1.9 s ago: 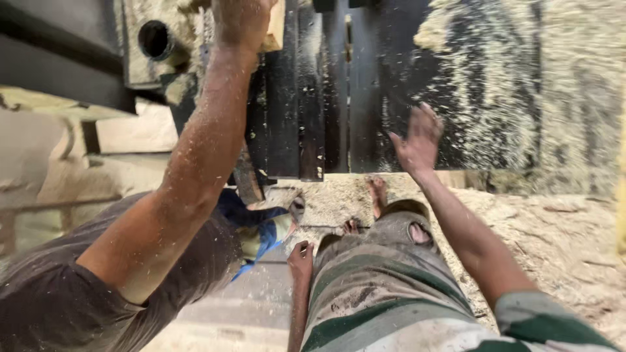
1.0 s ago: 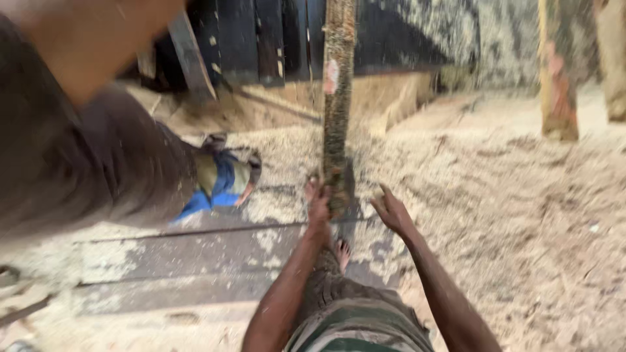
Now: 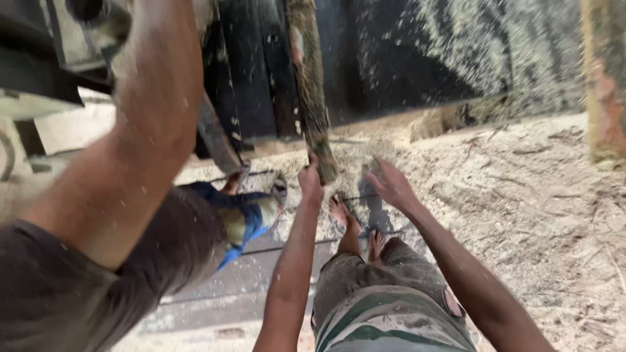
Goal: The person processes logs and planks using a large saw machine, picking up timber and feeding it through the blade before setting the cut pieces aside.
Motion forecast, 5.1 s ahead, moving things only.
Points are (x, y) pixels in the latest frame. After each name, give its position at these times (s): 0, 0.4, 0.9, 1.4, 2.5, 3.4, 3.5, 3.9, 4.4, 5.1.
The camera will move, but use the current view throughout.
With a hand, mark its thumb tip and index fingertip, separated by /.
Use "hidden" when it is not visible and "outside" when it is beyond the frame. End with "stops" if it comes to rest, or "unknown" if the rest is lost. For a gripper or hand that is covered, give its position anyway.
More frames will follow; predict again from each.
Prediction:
narrow dark bark-covered timber: (308, 78) (286, 16) hidden hidden hidden hidden hidden hidden hidden hidden
thin plank with reddish bark patch: (604, 68) (604, 68) (578, 48) outside (551, 69) (551, 69) (551, 69) (551, 69) (551, 69) outside
long metal guide bar: (215, 132) (215, 132) (215, 132) (215, 132) (201, 158) (297, 65) (301, 60) (322, 56) (292, 82) (292, 82)
left hand: (312, 156)/(322, 164) (301, 135)/(297, 139) (328, 222)/(319, 221) (325, 179)/(314, 179) (227, 153)/(205, 150) (331, 184)/(323, 173) (339, 196)/(332, 187) (280, 206)/(276, 204) (287, 191)/(280, 189) (321, 250)/(314, 252)
right hand: (366, 173)/(375, 154) (462, 199)/(477, 196) (577, 144)/(555, 159) (617, 145)/outside (316, 199)/(308, 174) (301, 102)/(309, 82) (300, 85)/(307, 63) (341, 117)/(339, 98) (362, 8)/outside (540, 121)/(607, 106)

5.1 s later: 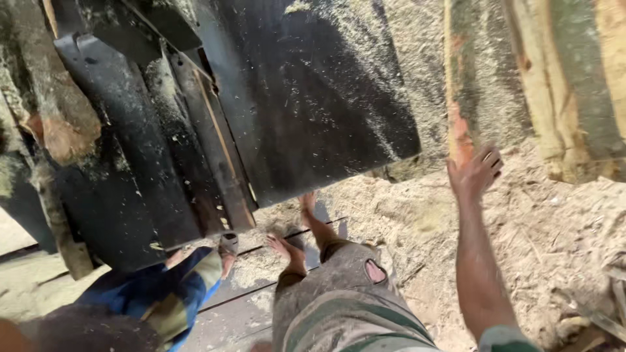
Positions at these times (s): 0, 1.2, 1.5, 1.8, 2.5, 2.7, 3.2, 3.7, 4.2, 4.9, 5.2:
thin plank with reddish bark patch: (464, 68) (212, 258) (212, 238) (210, 186) (176, 137) (189, 111) (199, 80) (152, 28) (152, 28) hidden hidden
thick pale slab with greenish bark: (560, 83) (560, 83) (560, 83) (560, 83) (560, 83) (560, 83) (560, 83) (560, 83) (523, 76) (290, 232) (234, 277)
left hand: (273, 310)/(268, 313) outside (283, 350)/(285, 342) (285, 304)/(286, 297) (252, 213)/(209, 200) (248, 182)/(207, 157) (246, 145)/(195, 134) (219, 131)/(163, 131) (334, 238)/(327, 228) (300, 351)/(296, 343) outside
right hand: (442, 158)/(487, 142) (234, 279)/(248, 247) (227, 250)/(246, 219) (221, 202)/(242, 176) (217, 188)/(241, 157) (219, 152)/(238, 139) (287, 170)/(288, 150) (480, 138)/(522, 121) (491, 136)/(530, 122) (291, 269)/(306, 241) (245, 318)/(272, 271)

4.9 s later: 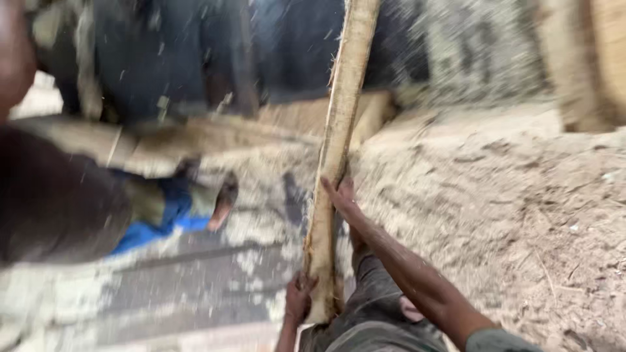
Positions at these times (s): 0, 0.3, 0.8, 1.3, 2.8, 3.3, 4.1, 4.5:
thick pale slab with greenish bark: (338, 132) (287, 155) (271, 129) (272, 66) outside outside outside outside
left hand: (311, 269)/(306, 265) (306, 311)/(302, 303) (292, 286)/(284, 281) (299, 216)/(268, 201) (293, 90)/(272, 55) (280, 37)/(259, 7) (256, 239)/(249, 236) (195, 201)/(190, 192)
right hand: (325, 180)/(341, 162) (272, 214)/(306, 178) (256, 187)/(288, 156) (256, 106)/(289, 76) (309, 42)/(310, 30) outside outside (469, 93)/(501, 110)

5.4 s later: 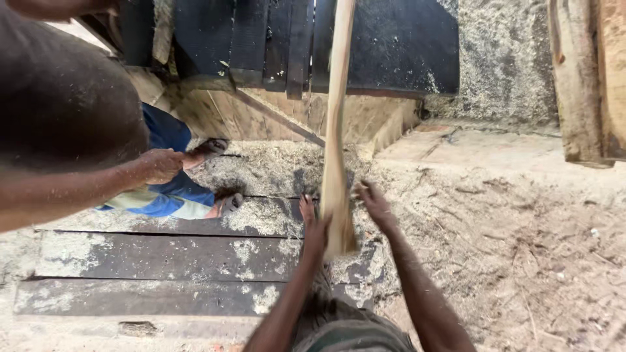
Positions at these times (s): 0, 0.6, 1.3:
thick pale slab with greenish bark: (336, 112) (328, 114) (348, 56)
left hand: (328, 213)/(325, 209) (314, 263)/(316, 259) (345, 189)/(339, 184)
right hand: (360, 187)/(363, 177) (305, 181)/(334, 157) (329, 147)/(355, 121)

